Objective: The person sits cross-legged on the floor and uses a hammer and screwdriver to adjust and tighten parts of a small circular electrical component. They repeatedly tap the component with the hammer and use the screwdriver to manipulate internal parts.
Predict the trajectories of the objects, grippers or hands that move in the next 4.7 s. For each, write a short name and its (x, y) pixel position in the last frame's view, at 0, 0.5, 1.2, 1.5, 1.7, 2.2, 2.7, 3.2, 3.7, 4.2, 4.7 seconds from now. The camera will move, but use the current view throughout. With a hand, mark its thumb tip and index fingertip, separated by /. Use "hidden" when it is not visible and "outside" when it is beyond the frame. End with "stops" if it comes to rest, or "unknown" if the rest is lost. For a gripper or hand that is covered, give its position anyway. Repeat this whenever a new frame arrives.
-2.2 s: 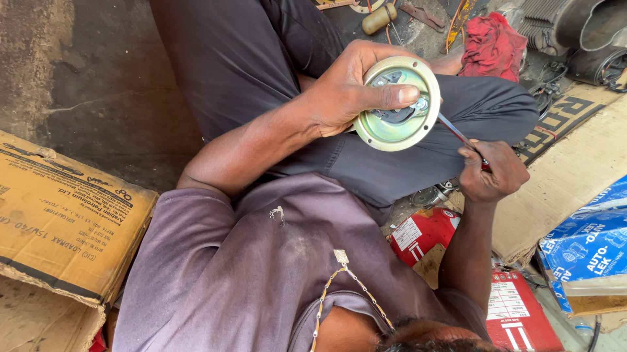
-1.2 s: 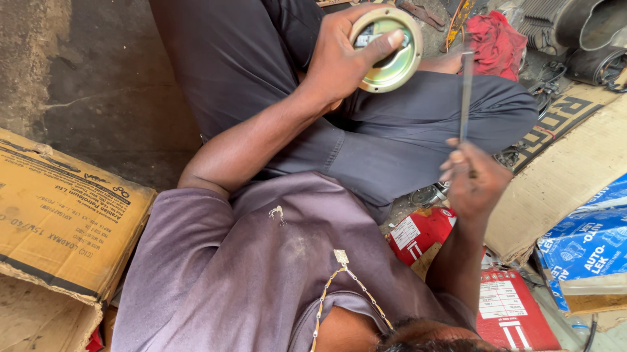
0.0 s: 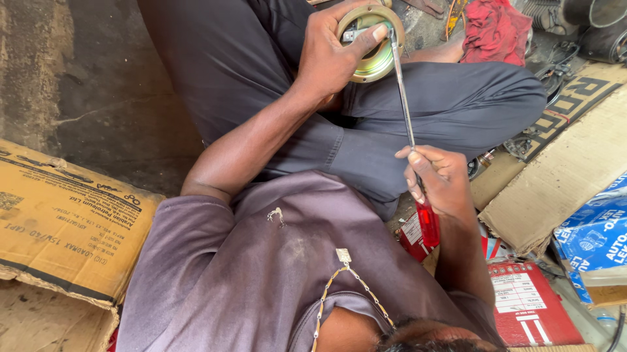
round metal horn housing: (369, 43) (370, 39) (367, 39) (362, 36) (366, 36) (364, 31) (363, 31) (360, 20) (368, 42) (373, 51) (375, 56)
long red-handled screwdriver: (411, 140) (397, 147) (393, 147) (418, 151) (425, 136) (376, 122) (376, 120) (417, 123) (431, 124) (450, 115) (456, 117)
left hand: (384, 30)/(386, 15) (385, 28)/(384, 24) (383, 29)/(381, 24) (377, 19)/(376, 17) (379, 19)/(376, 16) (374, 14)/(370, 14) (375, 16)/(371, 14) outside (375, 19)/(385, 15) (380, 26)/(396, 23) (378, 35)/(398, 26)
right hand: (414, 154)/(400, 156) (398, 163)/(384, 162) (394, 158)/(380, 156) (408, 169)/(396, 160) (405, 164)/(392, 151) (372, 152)/(359, 142) (371, 151)/(359, 138) (399, 153)/(387, 140) (441, 144)/(431, 141) (461, 130)/(462, 124) (468, 129)/(471, 126)

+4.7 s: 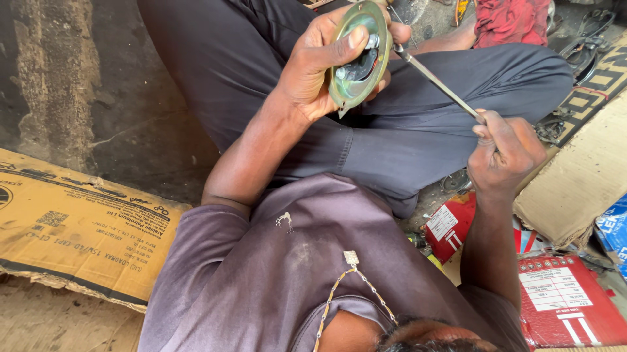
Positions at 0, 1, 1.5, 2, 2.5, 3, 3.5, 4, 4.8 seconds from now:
round metal horn housing: (360, 56) (368, 86) (361, 80) (359, 91) (357, 87) (364, 80) (373, 85) (386, 104) (386, 104)
long red-handled screwdriver: (465, 107) (473, 126) (479, 131) (486, 139) (479, 143) (480, 136) (487, 125) (482, 122) (472, 124)
left hand: (357, 36)/(382, 22) (370, 71)/(396, 67) (358, 64)/(385, 63) (359, 76)/(384, 81) (357, 69)/(381, 75) (364, 66)/(392, 61) (383, 70)/(405, 65) (400, 97)/(421, 81) (392, 92)/(422, 78)
right hand: (479, 119)/(484, 114) (506, 134)/(494, 128) (513, 140)/(506, 131) (527, 145)/(516, 143) (514, 154)/(511, 154) (498, 154)/(508, 149) (509, 137)/(508, 141) (493, 124)/(503, 125) (478, 126)/(494, 127)

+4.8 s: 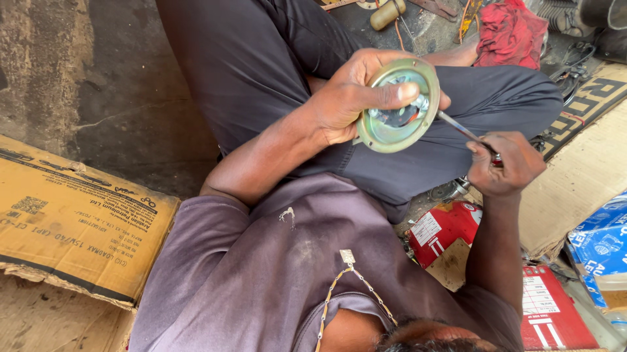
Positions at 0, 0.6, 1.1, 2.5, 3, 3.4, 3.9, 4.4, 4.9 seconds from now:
round metal horn housing: (399, 106) (401, 104) (400, 104) (402, 102) (383, 43) (372, 25) (364, 29) (377, 17) (373, 10)
long red-handled screwdriver: (468, 134) (464, 138) (465, 136) (467, 132) (383, 163) (343, 174) (337, 177) stops
left hand: (409, 94)/(434, 84) (409, 92)/(435, 83) (412, 92)/(436, 87) (413, 87)/(439, 82) (393, 36)/(398, 15) (353, 1)/(365, 2) (366, 8)/(370, 8) outside/(384, 1) outside
right hand: (472, 136)/(487, 139) (461, 143)/(476, 144) (477, 140)/(472, 141) (467, 137)/(474, 137) (389, 172)/(382, 169) (336, 180)/(336, 171) (340, 170)/(344, 152) (396, 38)/(408, 4) (387, 38)/outside

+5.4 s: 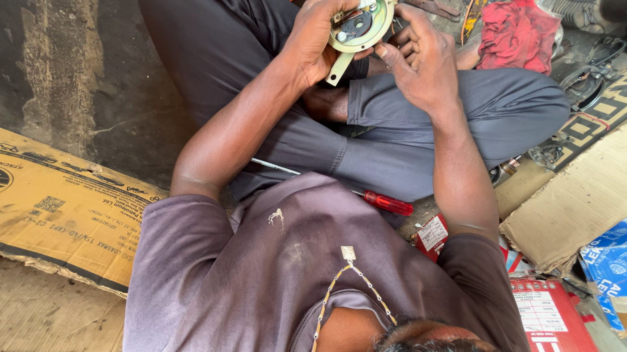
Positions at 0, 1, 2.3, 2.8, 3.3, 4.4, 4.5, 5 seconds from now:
round metal horn housing: (360, 20) (362, 19) (355, 19) (322, 7) (356, 9) stops
left hand: outside/(365, 4) outside/(366, 5) outside outside outside outside stops
right hand: (377, 46)/(393, 5) (378, 46)/(398, 6) (402, 38)/(413, 7) (462, 6)/(467, 29) (380, 11)/(386, 9) (349, 21)/(354, 16) (349, 21)/(354, 16) (358, 7)/(363, 3)

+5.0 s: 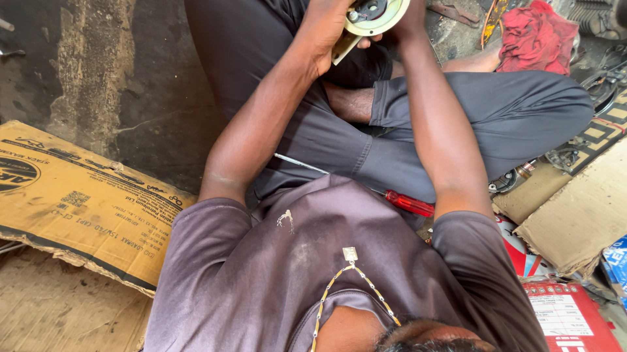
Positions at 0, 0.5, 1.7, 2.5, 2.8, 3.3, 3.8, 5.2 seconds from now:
round metal horn housing: (375, 11) (383, 16) (390, 29) stops
left hand: outside/(378, 1) outside/(375, 10) outside/(383, 11) outside/(383, 13) outside/(383, 16) outside/(386, 16) outside/(383, 15) outside/(380, 17)
right hand: (376, 13)/(382, 9) outside (386, 27)/(387, 12) (385, 27)/(386, 11) (383, 23)/(386, 12) (384, 25)/(386, 12) (382, 22)/(384, 10) (382, 19)/(387, 9)

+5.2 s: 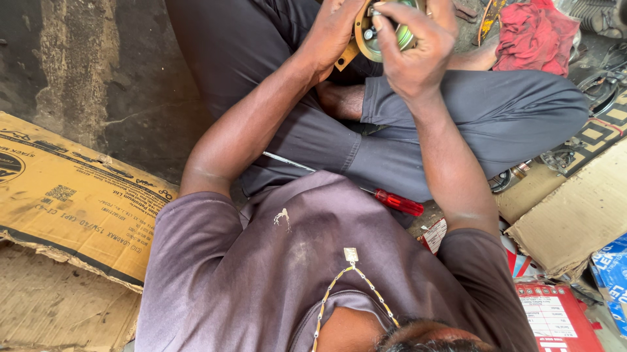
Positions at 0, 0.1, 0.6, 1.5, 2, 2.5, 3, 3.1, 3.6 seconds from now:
round metal horn housing: (387, 27) (388, 26) (386, 29) (387, 31) (389, 32) (388, 32) (390, 28) (391, 28) (403, 26)
left hand: outside/(377, 13) outside/(377, 13) outside/(374, 18) outside/(375, 20) outside/(378, 22) outside/(383, 17) (381, 26)/(380, 21) (380, 37)/(380, 18) (391, 13)/(378, 2)
right hand: (380, 19)/(385, 9) (385, 15)/(391, 6) (376, 21)/(379, 13) (379, 21)/(382, 12) (381, 27)/(383, 12) (387, 19)/(402, 6) (391, 13)/(402, 10) (393, 12)/(409, 9) (404, 5)/(426, 3)

